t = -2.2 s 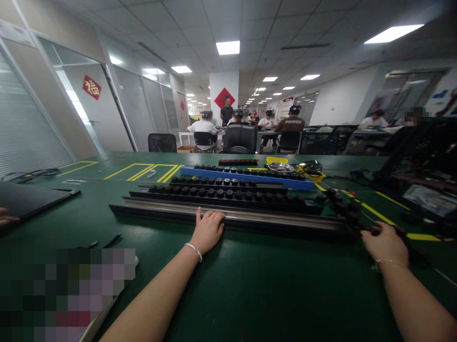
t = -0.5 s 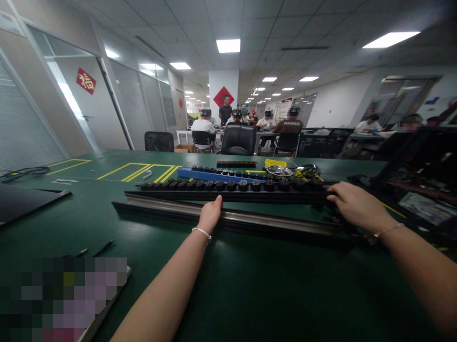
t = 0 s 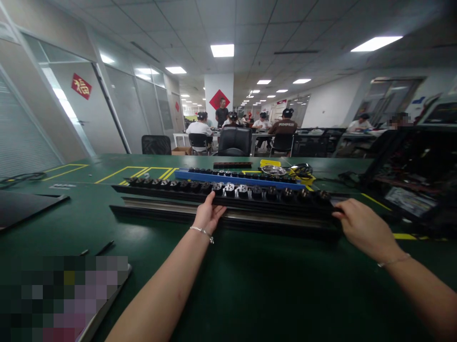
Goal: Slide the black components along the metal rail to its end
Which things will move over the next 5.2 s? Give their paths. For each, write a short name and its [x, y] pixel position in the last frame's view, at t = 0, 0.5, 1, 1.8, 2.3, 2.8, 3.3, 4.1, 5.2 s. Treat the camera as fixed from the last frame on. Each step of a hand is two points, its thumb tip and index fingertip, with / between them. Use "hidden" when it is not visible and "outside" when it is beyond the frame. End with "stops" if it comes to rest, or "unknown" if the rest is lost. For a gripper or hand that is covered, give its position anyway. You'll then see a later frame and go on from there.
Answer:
long black metal rail with socket components: [218, 194] [214, 223] [214, 227] [205, 225] [199, 223] [205, 223] stops
black socket component: hidden hidden hidden hidden [283, 226] [283, 225] [285, 228] [290, 227] [296, 228]
left hand: [214, 192]/[216, 195] [217, 227]/[219, 229] [218, 227]/[220, 233] [217, 228]/[219, 237] [219, 230]/[220, 238] [245, 233]/[248, 224] [250, 233]/[251, 217] unknown
right hand: [336, 212]/[333, 213] [345, 249]/[342, 249] [331, 248]/[328, 249] [321, 244]/[308, 235] [297, 244]/[289, 234] [278, 227]/[281, 220] [278, 227]/[282, 224] [286, 227]/[289, 226] [291, 227]/[294, 226]

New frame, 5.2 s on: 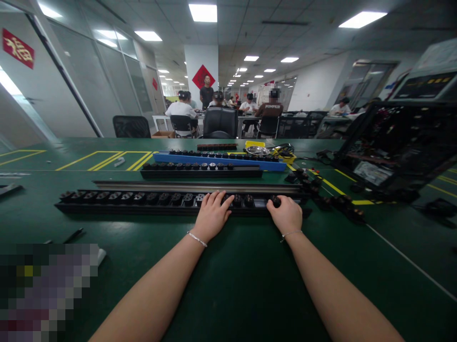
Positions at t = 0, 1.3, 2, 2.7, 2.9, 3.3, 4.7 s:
black socket component: [276, 201] [279, 201] [281, 201] [286, 201] [287, 201] [290, 201] [303, 201]
right hand: [271, 200]/[274, 200] [274, 200]/[278, 200] [276, 200]/[280, 200] [281, 201]/[284, 201] [283, 201]/[286, 201] [285, 202]/[289, 201] [297, 201]/[301, 200]

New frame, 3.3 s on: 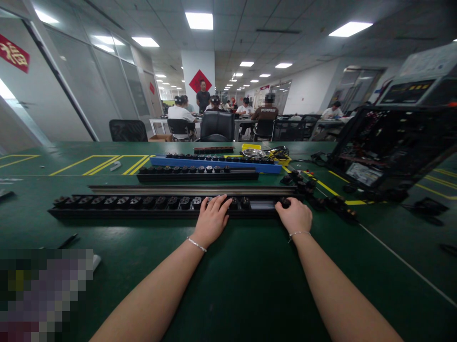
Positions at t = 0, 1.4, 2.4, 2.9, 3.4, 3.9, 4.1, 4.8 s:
black socket component: [285, 202] [298, 203] [305, 203] [313, 203] [324, 206] [322, 198] [318, 198] [312, 190]
right hand: [280, 203]/[285, 202] [292, 203]/[296, 202] [298, 203]/[303, 202] [306, 203]/[310, 205] [314, 207]/[320, 208] [314, 199]/[319, 200] [310, 199]/[316, 199] [311, 193]/[311, 195]

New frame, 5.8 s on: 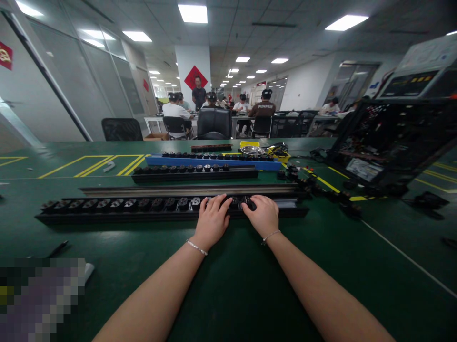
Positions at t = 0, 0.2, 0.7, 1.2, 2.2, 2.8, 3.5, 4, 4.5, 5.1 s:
black socket component: [250, 203] [252, 203] [254, 202] [256, 202] [259, 202] [261, 203] [265, 202] [268, 203] [272, 202] [274, 203]
right hand: [245, 204]/[249, 201] [247, 203]/[250, 201] [249, 203]/[252, 201] [252, 202]/[253, 201] [255, 202]/[257, 200] [257, 202]/[258, 200] [262, 202]/[263, 201] [264, 202]/[265, 201] [268, 201]/[269, 201] [269, 203]/[271, 203]

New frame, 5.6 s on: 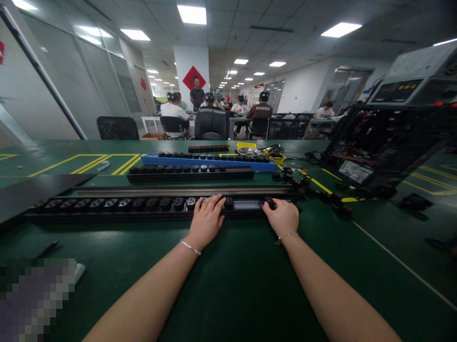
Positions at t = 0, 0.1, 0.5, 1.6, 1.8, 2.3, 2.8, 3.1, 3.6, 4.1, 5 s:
black socket component: [271, 203] [272, 203] [276, 203] [285, 203] [285, 203] [290, 203] [293, 203] [295, 203] [298, 202] [301, 203] [338, 208]
right hand: [267, 202]/[269, 203] [268, 203]/[270, 203] [273, 202]/[274, 204] [280, 202]/[282, 202] [281, 203]/[283, 202] [285, 203]/[287, 201] [288, 202]/[290, 201] [290, 202]/[291, 201] [292, 202]/[294, 201] [296, 202]/[298, 201] [328, 210]/[333, 211]

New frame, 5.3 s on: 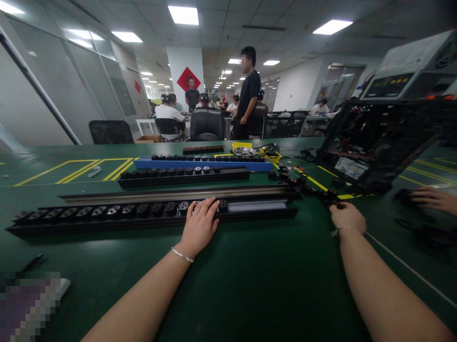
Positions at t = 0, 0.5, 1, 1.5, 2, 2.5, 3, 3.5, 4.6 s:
black socket component: [223, 204] [223, 204] [224, 204] [226, 205] [226, 204] [230, 205] [231, 205] [237, 204] [244, 203]
right hand: [331, 207]/[337, 204] [308, 194]/[310, 185] [220, 207]/[224, 203] [222, 206]/[226, 204] [222, 206]/[226, 205] [226, 206]/[229, 204] [226, 206]/[230, 204] [234, 205]/[236, 204] [240, 204]/[244, 204]

